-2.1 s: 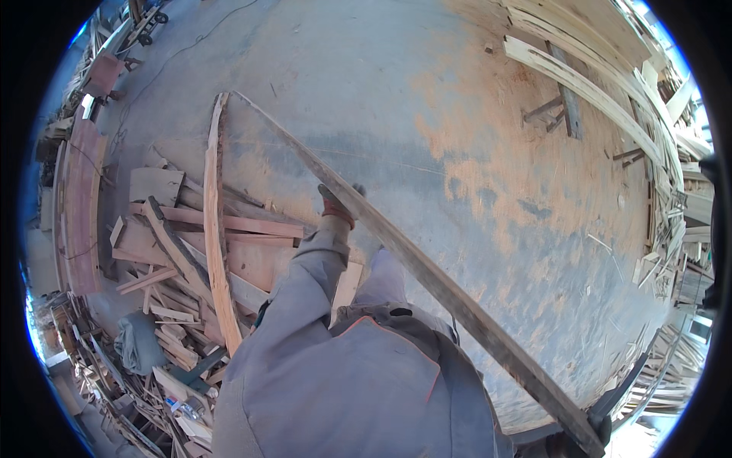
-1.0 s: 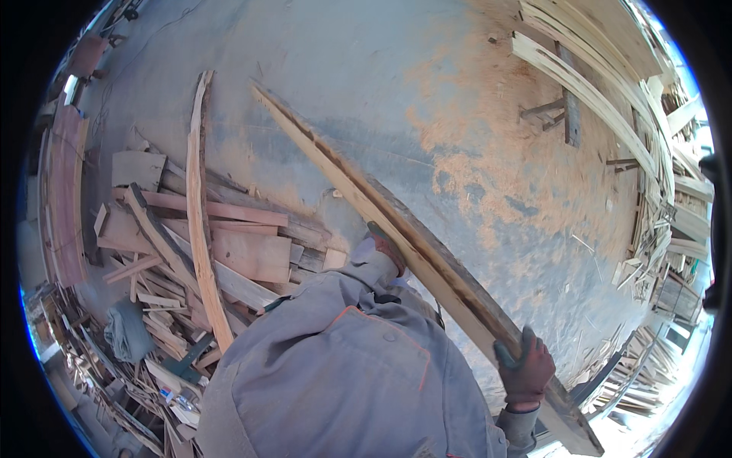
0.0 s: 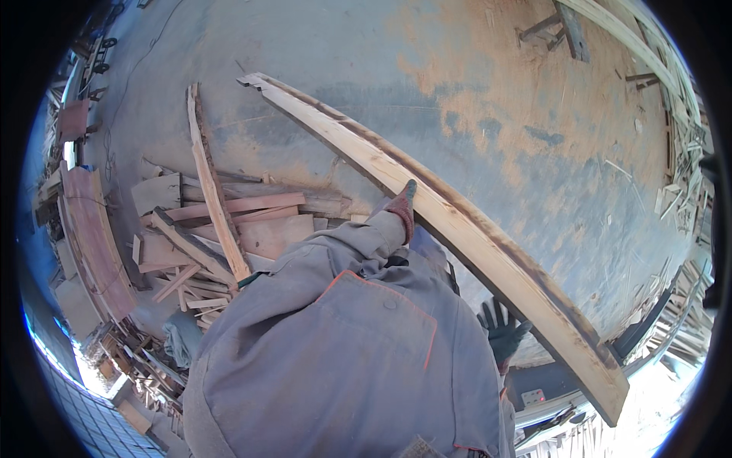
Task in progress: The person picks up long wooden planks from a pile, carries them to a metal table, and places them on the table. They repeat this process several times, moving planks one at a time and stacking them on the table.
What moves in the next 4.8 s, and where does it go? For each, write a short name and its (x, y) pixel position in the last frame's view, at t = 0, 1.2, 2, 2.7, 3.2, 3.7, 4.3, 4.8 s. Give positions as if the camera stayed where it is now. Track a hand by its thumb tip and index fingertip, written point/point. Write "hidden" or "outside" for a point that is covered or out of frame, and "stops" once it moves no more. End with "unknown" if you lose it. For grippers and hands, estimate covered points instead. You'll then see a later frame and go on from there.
long wooden plank with bark edge: (432, 206) (513, 311) (575, 315) (610, 329) (624, 345) (634, 357) (635, 372) (631, 381)
left hand: (407, 187)/(417, 192) (427, 193)/(425, 203) (583, 238)/(573, 238) (645, 269)/(637, 267) (658, 304)/(652, 298) (654, 340)/(650, 336) (644, 369)/(642, 365) (642, 375)/(639, 371)
right hand: (529, 319)/(509, 302) (551, 353)/(545, 349) (574, 365)/(569, 359) (584, 374)/(579, 369) (592, 387)/(587, 382) (598, 393)/(593, 390) (607, 394)/(603, 391) (622, 391)/(619, 389)

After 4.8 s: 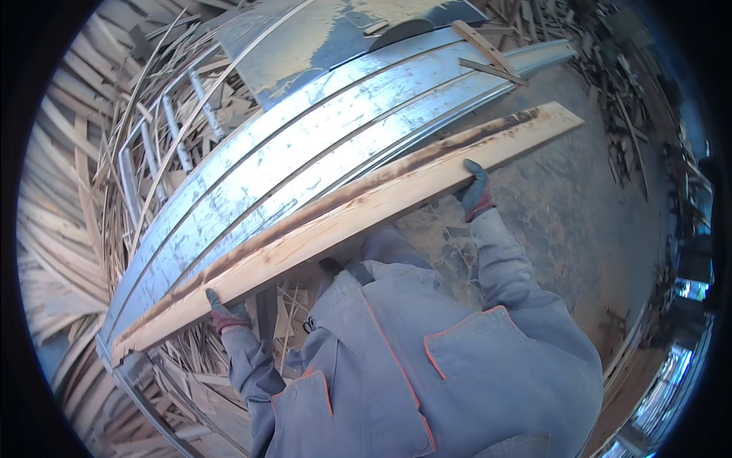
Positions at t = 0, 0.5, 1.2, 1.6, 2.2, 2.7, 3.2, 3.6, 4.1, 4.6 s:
long wooden plank with bark edge: (332, 222) (286, 200) (262, 191) (264, 197) (274, 193) (275, 191) (273, 192) (272, 190) (267, 193) (245, 219)
left hand: (205, 289)/(216, 282) (176, 260)/(183, 257) (161, 265)/(175, 249) (165, 269)/(175, 251) (166, 267)/(177, 253) (167, 271)/(178, 252) (167, 271)/(178, 254) (166, 269)/(175, 255) (167, 270)/(177, 251) (172, 270)/(183, 250)
right hand: (469, 161)/(460, 157) (379, 138)/(381, 142) (374, 117)/(379, 125) (382, 124)/(380, 129) (381, 126)/(379, 134) (381, 127)/(380, 133) (382, 128)/(381, 133) (381, 128)/(382, 134) (385, 128)/(384, 131) (391, 122)/(388, 129)

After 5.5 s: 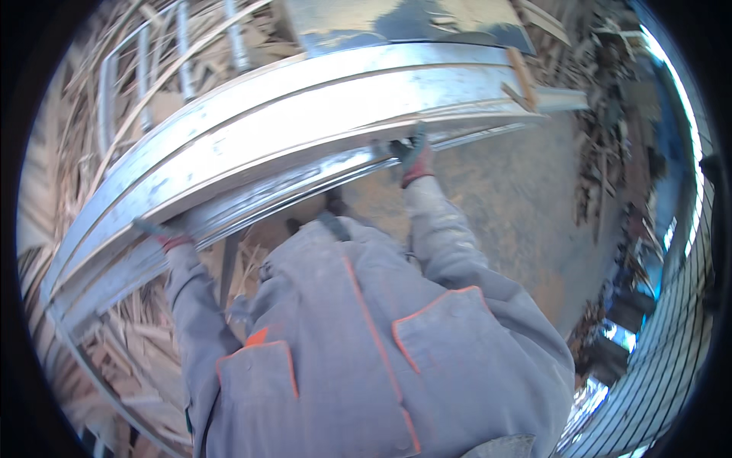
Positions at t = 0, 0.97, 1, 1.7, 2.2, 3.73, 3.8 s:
long wooden plank with bark edge: (277, 156) (286, 156) (286, 156) (286, 157) (274, 163) (244, 174) (244, 173)
right hand: (422, 127)/(412, 128) (420, 124)/(408, 129) (420, 124)/(408, 129) (420, 123)/(409, 125) (424, 126)/(413, 126) (435, 119)/(415, 119) (430, 118)/(412, 119)

